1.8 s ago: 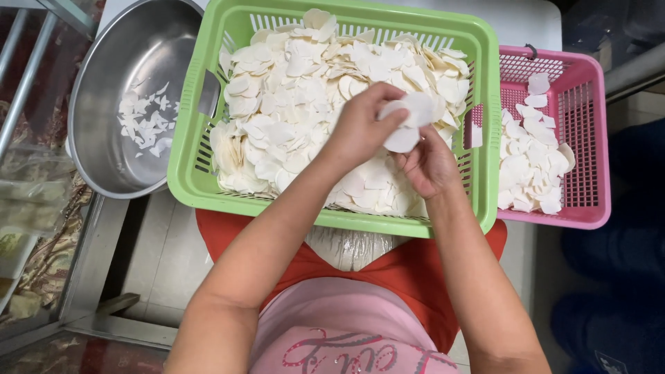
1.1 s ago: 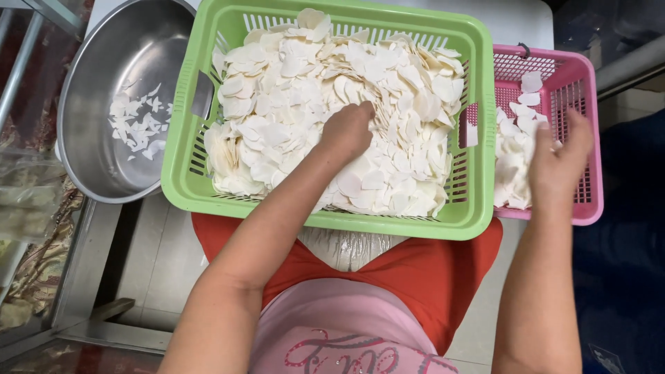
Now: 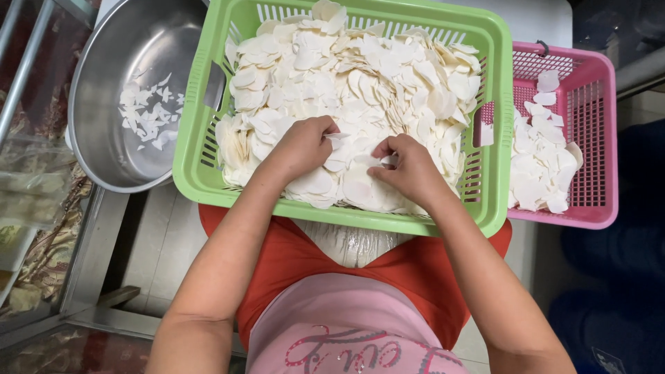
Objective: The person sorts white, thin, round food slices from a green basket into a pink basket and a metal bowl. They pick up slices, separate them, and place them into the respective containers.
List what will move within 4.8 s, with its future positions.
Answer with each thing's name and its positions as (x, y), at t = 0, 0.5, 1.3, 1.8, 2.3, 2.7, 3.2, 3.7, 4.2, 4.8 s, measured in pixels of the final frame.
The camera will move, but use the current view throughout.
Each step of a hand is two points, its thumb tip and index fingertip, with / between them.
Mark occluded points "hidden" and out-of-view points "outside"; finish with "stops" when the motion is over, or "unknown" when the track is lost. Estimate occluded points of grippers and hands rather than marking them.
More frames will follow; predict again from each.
round white slice: (382, 163) (388, 153) (421, 161) (405, 165) (588, 134) hidden hidden hidden hidden hidden
broken white slice piece: (335, 138) (334, 141) (362, 148) (235, 73) hidden hidden hidden hidden hidden hidden
small stack of white slices: hidden hidden hidden hidden hidden hidden (345, 134) (361, 130) (403, 148) (413, 138)
left hand: (327, 143)/(334, 136) (326, 148)/(336, 136) (356, 125)/(367, 120) (235, 92)/(227, 62) (307, 138)/(312, 122) (339, 157)/(351, 145) (333, 121)/(342, 108) (359, 124)/(354, 113) (398, 154)/(419, 120) (391, 135)/(402, 89)
right hand: (374, 173)/(378, 156) (389, 154)/(392, 141) (433, 129)/(417, 133) (413, 136)/(379, 122) (615, 113)/(602, 112) (384, 160)/(381, 137) (402, 136)/(404, 124) (418, 133)/(418, 119) (427, 120)/(405, 119) (417, 128)/(420, 116)

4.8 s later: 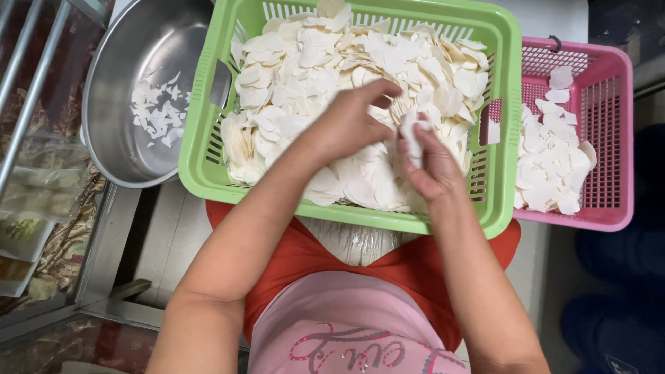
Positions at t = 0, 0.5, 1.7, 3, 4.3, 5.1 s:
small bunch of white slices: hidden hidden (364, 140) (405, 158) hidden hidden
left hand: (388, 136)/(400, 89) (224, 103)/(221, 86) (351, 144)/(358, 115) (409, 151)/(407, 137) (319, 120)/(323, 123) (365, 143)/(373, 121)
right hand: (418, 128)/(421, 117) (537, 119)/(579, 87) (408, 130)/(404, 125) (423, 127)/(403, 128) (387, 145)/(378, 133) (406, 133)/(403, 124)

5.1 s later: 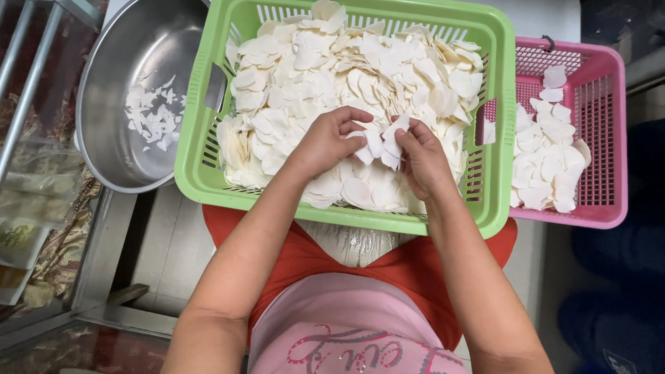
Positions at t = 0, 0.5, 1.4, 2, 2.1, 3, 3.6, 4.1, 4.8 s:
bunch of uneven white slices: (380, 142) (383, 147) (431, 131) hidden hidden hidden hidden hidden hidden
large bunch of white slices: hidden hidden hidden hidden hidden (378, 128) (376, 138) (401, 153) (392, 158)
left hand: (361, 143)/(368, 121) (370, 138)/(368, 125) (336, 115)/(336, 107) (321, 119)/(324, 101) (339, 119)/(339, 94) (370, 127)/(370, 117) (365, 125)/(362, 116) (368, 134)/(361, 120) (357, 126)/(355, 116)
right hand: (402, 133)/(399, 123) (387, 146)/(394, 128) (432, 124)/(443, 120) (442, 117)/(453, 89) (402, 122)/(402, 97) (402, 131)/(398, 113) (402, 138)/(397, 120) (420, 124)/(387, 116) (395, 148)/(391, 119)

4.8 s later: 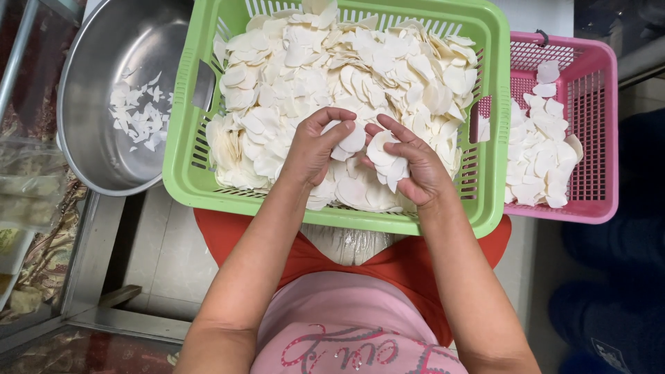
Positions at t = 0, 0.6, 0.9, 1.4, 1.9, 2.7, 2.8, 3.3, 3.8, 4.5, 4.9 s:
large bunch of white slices: (386, 157) (385, 154) (384, 153) (379, 153) (372, 147) (501, 126) (578, 117) hidden hidden hidden hidden
left hand: (350, 124)/(348, 114) (346, 116)/(345, 119) (337, 112)/(338, 115) (365, 131)/(364, 127) (342, 112)/(345, 113) (357, 101)/(355, 90) (358, 102)/(361, 89) (354, 95)/(355, 94) (222, 67)/(229, 60) (328, 174)/(341, 160) (320, 166)/(319, 161)
right hand: (389, 147)/(384, 117) (391, 131)/(385, 118) (380, 150)/(384, 120) (376, 141)/(381, 132) (383, 130)/(380, 131) (530, 100)/(511, 96) (626, 100)/(603, 86) (427, 175)/(412, 155) (439, 151)/(436, 141) (388, 170)/(387, 159) (354, 164)/(361, 150)

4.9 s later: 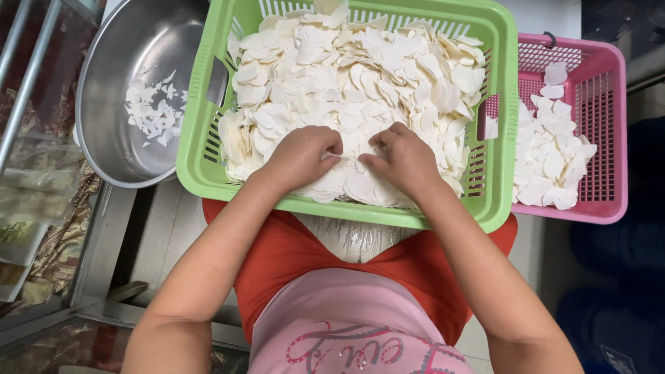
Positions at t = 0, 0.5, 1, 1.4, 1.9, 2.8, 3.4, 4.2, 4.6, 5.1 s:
small bunch of white slices: hidden (319, 134) (330, 140) (337, 132) (345, 125) (350, 122) (391, 126) hidden hidden hidden
broken white slice piece: hidden hidden hidden hidden hidden hidden hidden (475, 133) (206, 85) hidden
left hand: (334, 160)/(332, 155) (317, 140)/(331, 129) (335, 149)/(339, 140) (336, 131)/(345, 128) (342, 123)/(347, 112) (341, 115)/(346, 104) (383, 115)/(388, 111) (442, 103)/(450, 94) (183, 59)/(193, 54) (279, 185)/(304, 171)
right hand: (367, 159)/(374, 145) (390, 148)/(382, 143) (375, 150)/(380, 150) (400, 136)/(394, 129) (403, 129)/(402, 122) (392, 131)/(393, 122) (412, 131)/(414, 121) (498, 117)/(486, 104) (375, 157)/(370, 137) (334, 190)/(329, 169)

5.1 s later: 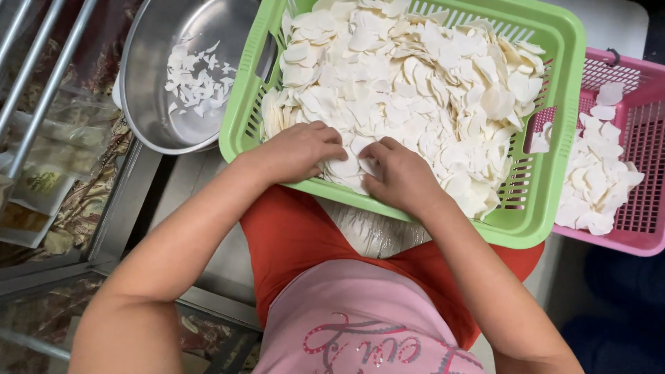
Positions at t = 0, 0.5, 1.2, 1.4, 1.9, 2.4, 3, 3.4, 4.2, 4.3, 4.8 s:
stack of large round white slices: hidden (399, 133) (448, 98) (444, 100) (449, 103) (476, 117) (491, 125) (636, 136) hidden hidden hidden
left hand: (313, 168)/(340, 158) (373, 124)/(374, 119) (437, 102)/(429, 76) (439, 106)/(428, 80) (422, 91)/(427, 91) (467, 118)/(487, 100) (345, 50)/(351, 42) (306, 87)/(307, 52) (405, 178)/(428, 180) (412, 175)/(427, 176) (427, 136)/(433, 109)
right hand: (368, 181)/(366, 160) (420, 145)/(424, 122) (494, 96)/(465, 92) (460, 114)/(466, 102) (464, 122)/(471, 104) (505, 110)/(476, 102) (536, 112)/(500, 82) outside (452, 202)/(456, 161) (451, 198)/(454, 162) (470, 144)/(475, 131)

